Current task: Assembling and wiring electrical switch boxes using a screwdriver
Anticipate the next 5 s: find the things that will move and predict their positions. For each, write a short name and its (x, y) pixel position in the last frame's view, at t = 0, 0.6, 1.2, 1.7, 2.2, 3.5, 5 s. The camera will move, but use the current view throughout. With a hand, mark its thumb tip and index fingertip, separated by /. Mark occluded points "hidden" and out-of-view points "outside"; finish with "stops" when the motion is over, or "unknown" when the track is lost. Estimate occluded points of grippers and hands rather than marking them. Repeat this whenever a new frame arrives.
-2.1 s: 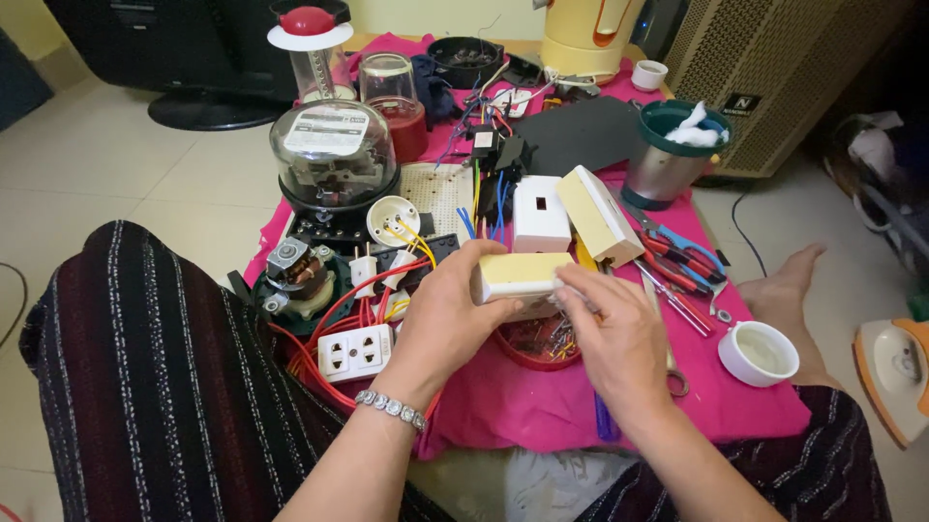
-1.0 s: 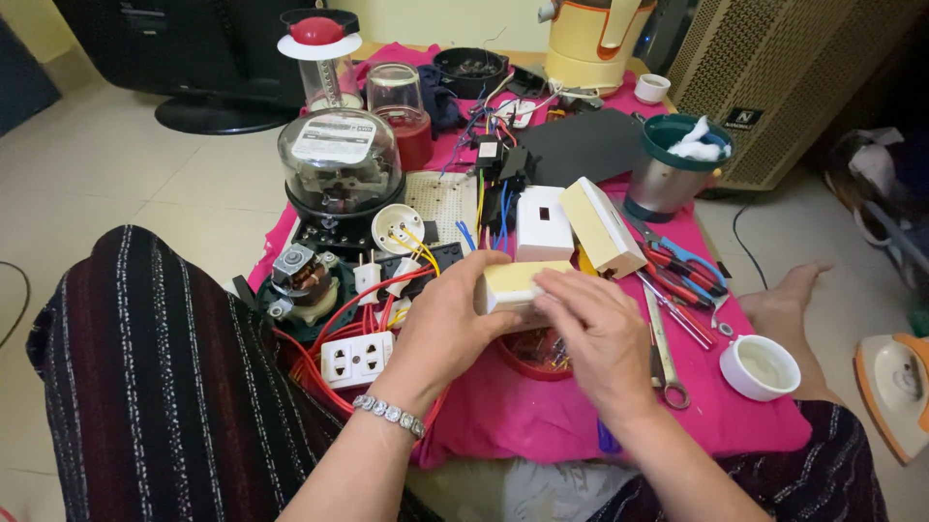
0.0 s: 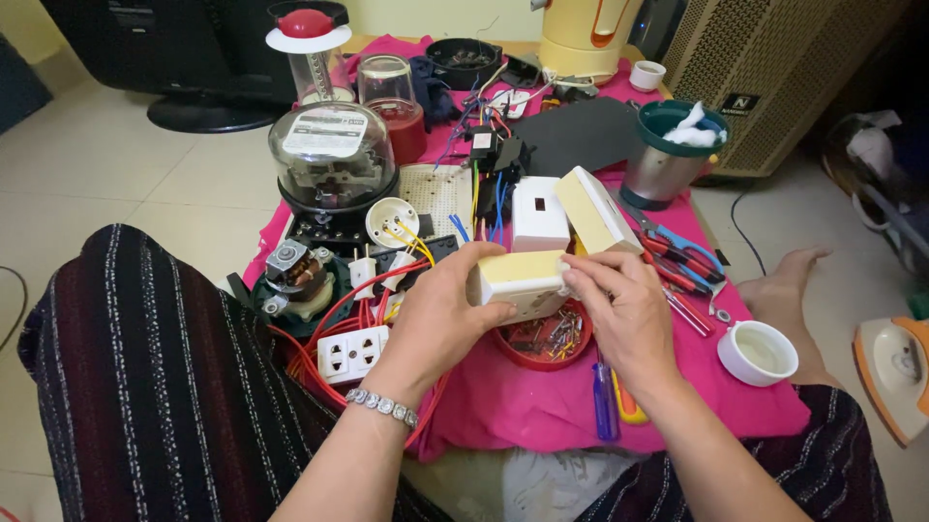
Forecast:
small white cotton wad: (565, 268) (516, 280) (571, 269) (569, 265) (516, 261) (517, 254) (563, 263)
left hand: (512, 317)/(501, 255) (508, 312)/(499, 254) (514, 312)/(498, 254) (509, 314)/(493, 253) (508, 315)/(497, 256) (508, 319)/(485, 232) (536, 309)/(529, 259)
right hand: (566, 276)/(563, 265) (527, 293)/(517, 267) (574, 286)/(568, 262) (576, 275)/(570, 260) (535, 266)/(518, 256) (533, 253)/(519, 248) (568, 253)/(572, 274)

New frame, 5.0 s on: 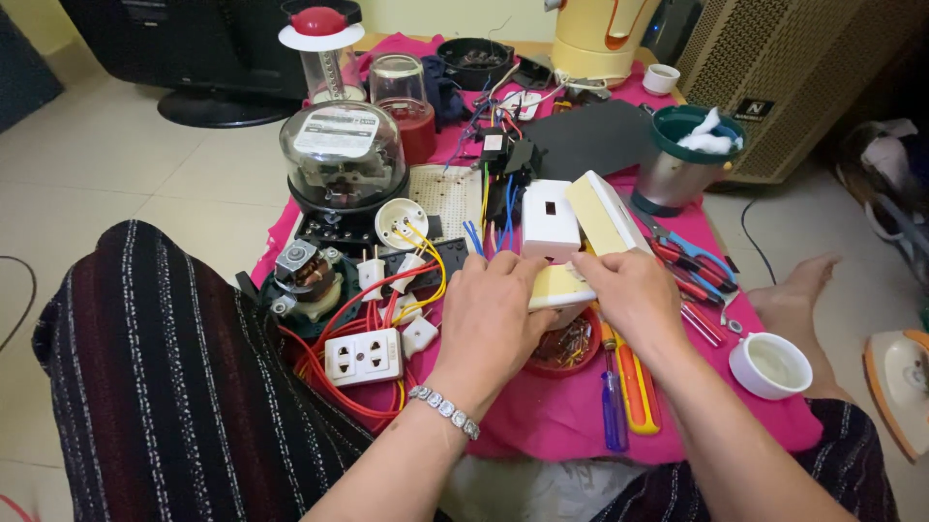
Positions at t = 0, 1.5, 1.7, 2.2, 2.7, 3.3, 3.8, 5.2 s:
cream and white switch box with socket: (552, 289) (533, 252) (523, 263) (507, 278) (506, 271) (505, 277) (508, 277) (500, 234)
small white cotton wad: (575, 268) (591, 228) (564, 213) (539, 232) (519, 244) (505, 250) (504, 246) (558, 327)
left hand: (549, 316)/(542, 264) (544, 268)/(496, 217) (534, 285)/(491, 222) (532, 288)/(492, 227) (538, 295)/(507, 227) (544, 305)/(510, 247) (546, 309)/(515, 253) (518, 265)/(471, 215)
right hand: (581, 259)/(584, 280) (593, 231)/(587, 226) (567, 222)/(566, 205) (547, 240)/(547, 226) (528, 249)/(522, 235) (520, 251)/(509, 242) (518, 248)/(510, 241) (633, 304)/(637, 300)

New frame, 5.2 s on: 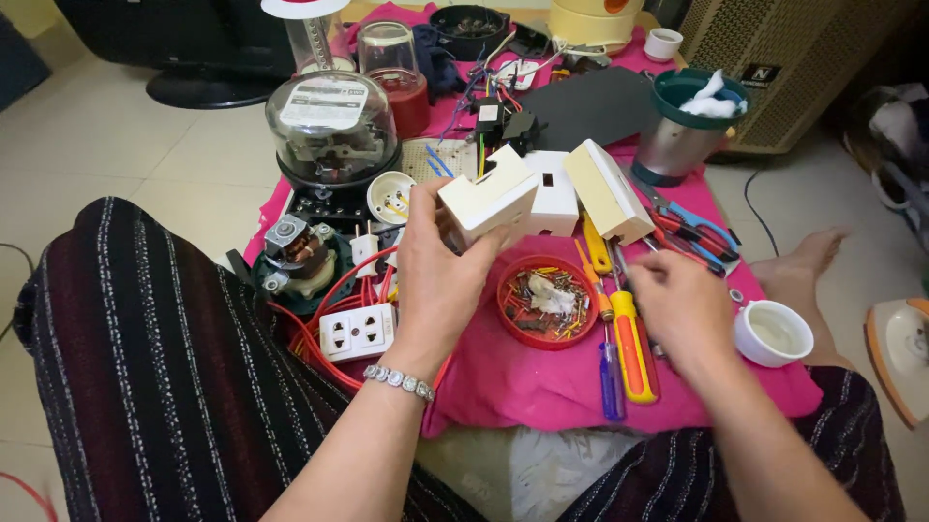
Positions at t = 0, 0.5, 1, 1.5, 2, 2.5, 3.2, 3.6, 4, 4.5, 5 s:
cream and white switch box with socket: (491, 202) (479, 207) (389, 150) (439, 161) (546, 267) (530, 278) (519, 298) stops
small white cotton wad: (550, 294) (550, 294) (531, 292) (524, 250) stops
red bowl of wire scraps: (547, 302) (547, 302) (547, 302) (520, 273) (531, 261) (541, 250) stops
blue-handled screwdriver: (611, 368) (611, 368) (611, 368) (611, 368) (611, 368) (611, 368) (611, 379) (651, 380) (626, 314) hidden hidden
left hand: (510, 233)/(461, 183) (507, 213)/(442, 164) (428, 167)/(339, 132) (475, 187)/(394, 133) (543, 285)/(523, 217) (520, 309)/(519, 238) (512, 325)/(514, 257) (529, 324)/(512, 239) (522, 315)/(515, 260) (524, 315)/(508, 269) (521, 316)/(502, 271)
right hand: (631, 274)/(635, 271) (659, 285)/(653, 279) (544, 307)/(548, 288) (535, 315)/(536, 309) (589, 288)/(593, 269) (622, 307)/(621, 308) (592, 322)/(620, 339) (635, 320)/(627, 334) (658, 336)/(612, 298) (642, 320)/(599, 304) (618, 303)/(586, 302)

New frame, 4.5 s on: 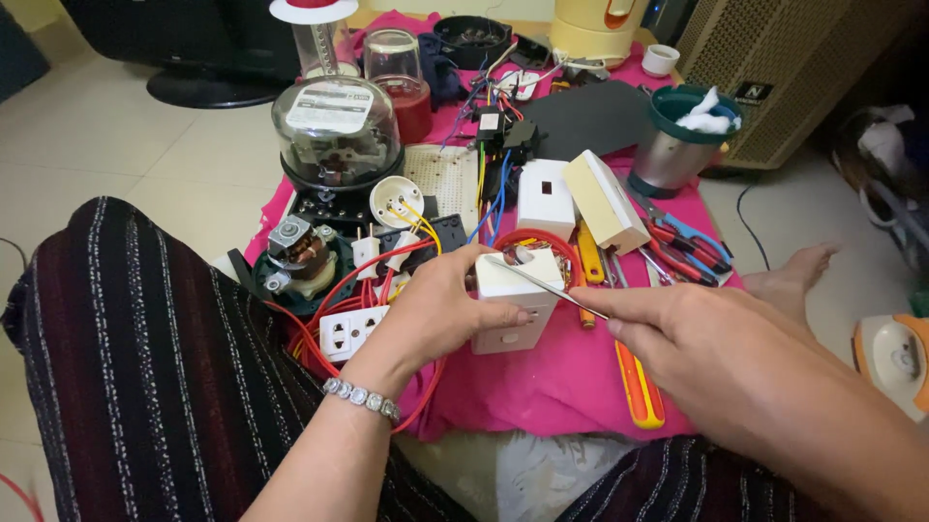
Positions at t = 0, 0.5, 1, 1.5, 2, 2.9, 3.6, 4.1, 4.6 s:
blue-handled screwdriver: (573, 300) (558, 295) (557, 298) (563, 300) (569, 296) (572, 296) (644, 315) (644, 318) (607, 324)
right hand: (634, 329)/(592, 313) (611, 312)/(580, 310) (608, 316)/(580, 310) (620, 316)/(584, 310) (622, 309)/(587, 305) (622, 318)/(593, 312) (668, 347)/(616, 323) (707, 339)/(656, 330) (661, 352)/(607, 330)

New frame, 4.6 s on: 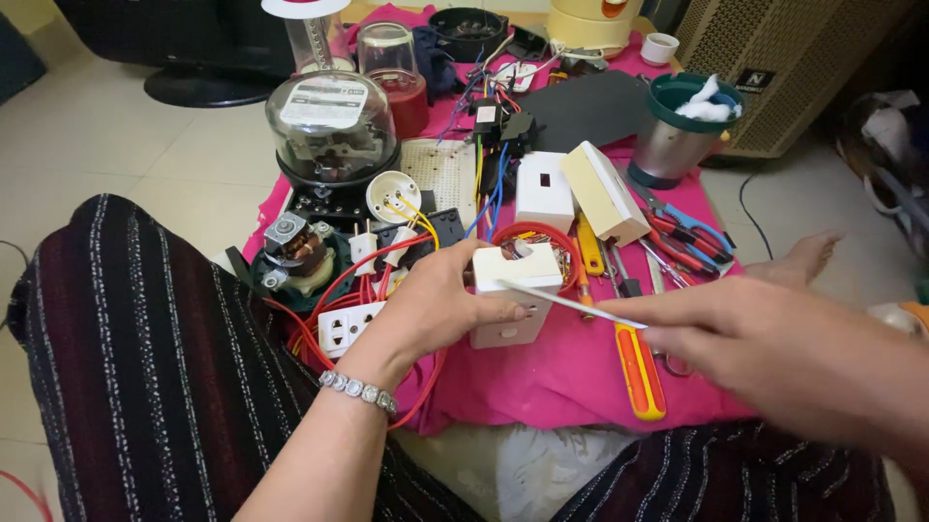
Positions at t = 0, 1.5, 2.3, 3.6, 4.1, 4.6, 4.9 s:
cream and white switch box with socket: (514, 293) (516, 300) (516, 301) (502, 306) (497, 305) stops
small white cotton wad: (523, 249) (527, 260) (589, 214) (494, 284) (483, 291) (490, 286) (477, 259)
blue-handled screwdriver: (607, 316) (650, 297) stops
left hand: (513, 318)/(504, 260) (506, 328)/(510, 259) (520, 325)/(509, 261) (496, 312)/(501, 261) (490, 309)/(495, 286) (492, 309)/(484, 286) (492, 311)/(487, 283)
right hand: (662, 344)/(607, 322) (554, 259)/(554, 250) (586, 233)/(577, 210) (500, 283)/(492, 269) (487, 284)/(485, 274) (492, 279)/(491, 275) (484, 263)/(483, 258)

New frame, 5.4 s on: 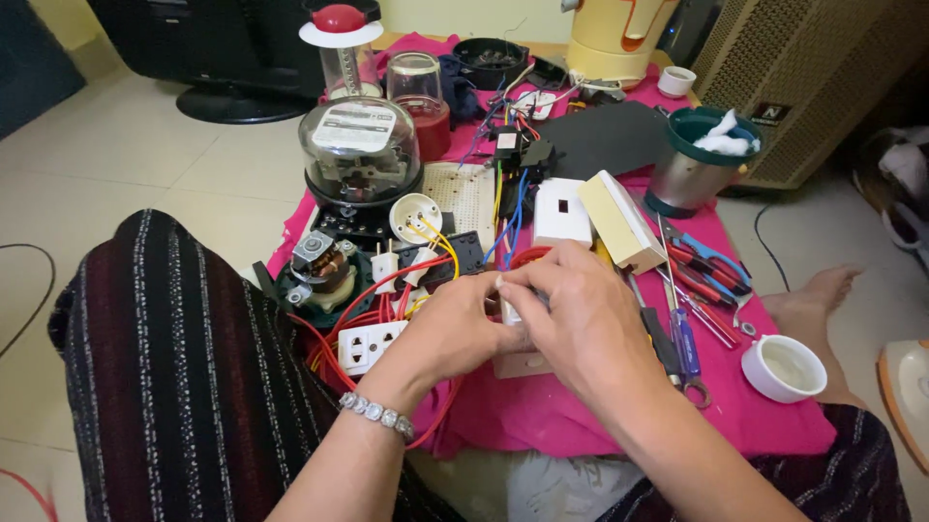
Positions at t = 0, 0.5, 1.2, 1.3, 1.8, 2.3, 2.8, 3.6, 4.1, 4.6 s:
cream and white switch box with socket: (523, 329) (526, 330) (535, 324) (535, 322) (548, 320) (534, 322) (512, 325) stops
small white cotton wad: (501, 284) (505, 281) (561, 278) (565, 285) (576, 269) (561, 306) (525, 296) (537, 312) stops
left hand: (520, 335)/(514, 309) (526, 339)/(516, 306) (538, 353)/(519, 298) (541, 352)/(519, 297) (567, 341)/(552, 273) (529, 340)/(513, 271) (519, 357)/(494, 304) (532, 360)/(502, 302) (536, 362)/(505, 301) (527, 361)/(499, 307)
right hand: (512, 291)/(511, 286) (516, 291)/(515, 284) (570, 296)/(558, 279) (574, 304)/(561, 289) (595, 278)/(578, 267) (564, 315)/(560, 298) (529, 299)/(523, 277) (539, 313)/(536, 294) (545, 310)/(542, 300) (548, 317)/(544, 307)

